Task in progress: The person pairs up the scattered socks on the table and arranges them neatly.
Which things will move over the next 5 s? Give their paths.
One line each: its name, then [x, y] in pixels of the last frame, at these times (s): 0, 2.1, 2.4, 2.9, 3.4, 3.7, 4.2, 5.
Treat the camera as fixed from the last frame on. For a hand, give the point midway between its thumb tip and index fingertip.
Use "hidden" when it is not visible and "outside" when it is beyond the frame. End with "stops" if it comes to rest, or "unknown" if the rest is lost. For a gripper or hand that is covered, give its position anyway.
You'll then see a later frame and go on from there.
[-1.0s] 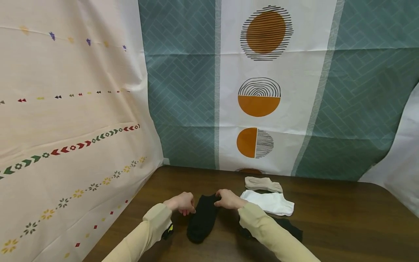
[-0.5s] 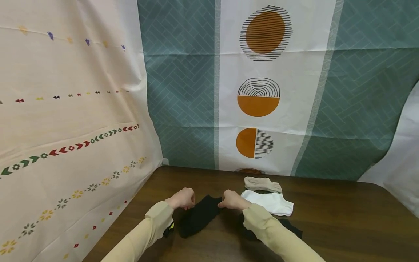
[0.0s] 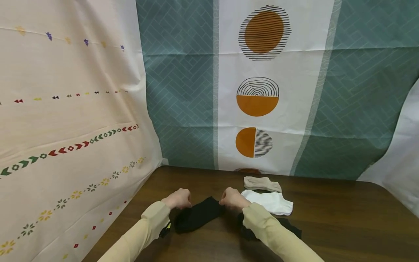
black ankle sock: [200, 215] [205, 208] [207, 206] [213, 200] [222, 198] [229, 198] [241, 199] [254, 204]
right hand: [218, 204] [225, 204] [225, 202] [230, 198] [241, 195] [248, 195] [259, 195] [274, 202]

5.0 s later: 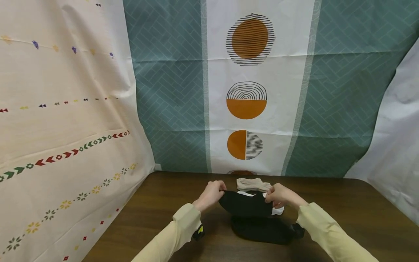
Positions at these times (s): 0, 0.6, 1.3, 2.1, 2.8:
black ankle sock: [246, 205] [253, 210] [261, 222] [263, 226] [263, 226]
left hand: [222, 192] [228, 196] [235, 207] [237, 211] [243, 225]
right hand: [265, 202] [273, 208] [282, 219] [282, 219] [275, 228]

